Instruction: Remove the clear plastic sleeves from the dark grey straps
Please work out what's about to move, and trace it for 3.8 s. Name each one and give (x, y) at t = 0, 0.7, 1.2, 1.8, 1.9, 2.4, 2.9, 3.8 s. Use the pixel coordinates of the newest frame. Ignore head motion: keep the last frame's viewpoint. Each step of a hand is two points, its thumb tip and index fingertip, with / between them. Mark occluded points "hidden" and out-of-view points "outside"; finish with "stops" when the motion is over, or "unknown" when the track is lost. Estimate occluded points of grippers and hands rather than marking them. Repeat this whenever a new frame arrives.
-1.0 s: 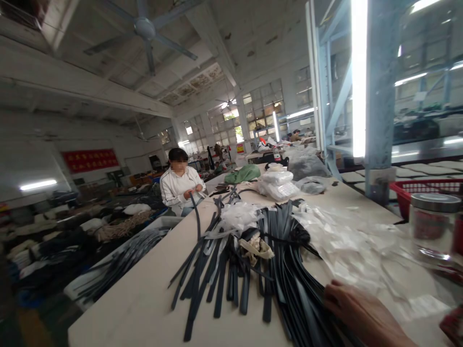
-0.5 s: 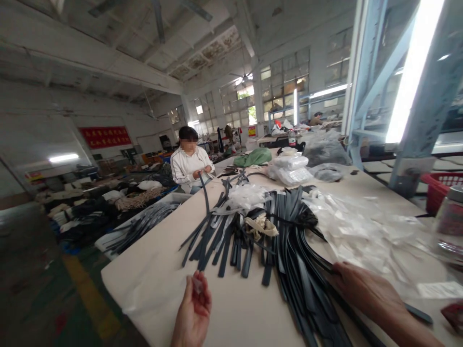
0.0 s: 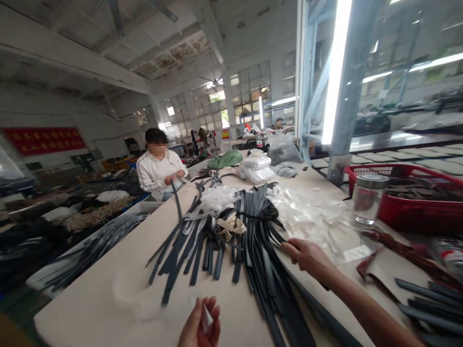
dark grey strap: (289, 253) (266, 277) (261, 268) (235, 302) (234, 303) (225, 337) (228, 340) outside
clear plastic sleeve: (206, 317) (137, 296) (175, 304) (181, 308) (173, 306) (182, 315) (207, 329) outside
left hand: (206, 301)/(205, 300) (131, 291)/(135, 282) (176, 297)/(175, 293) (175, 299)/(180, 294) (168, 299)/(171, 293) (176, 305)/(178, 299) (199, 321)/(204, 314) outside/(207, 346)
right hand: (284, 242)/(288, 256) (285, 275)/(288, 284) unknown

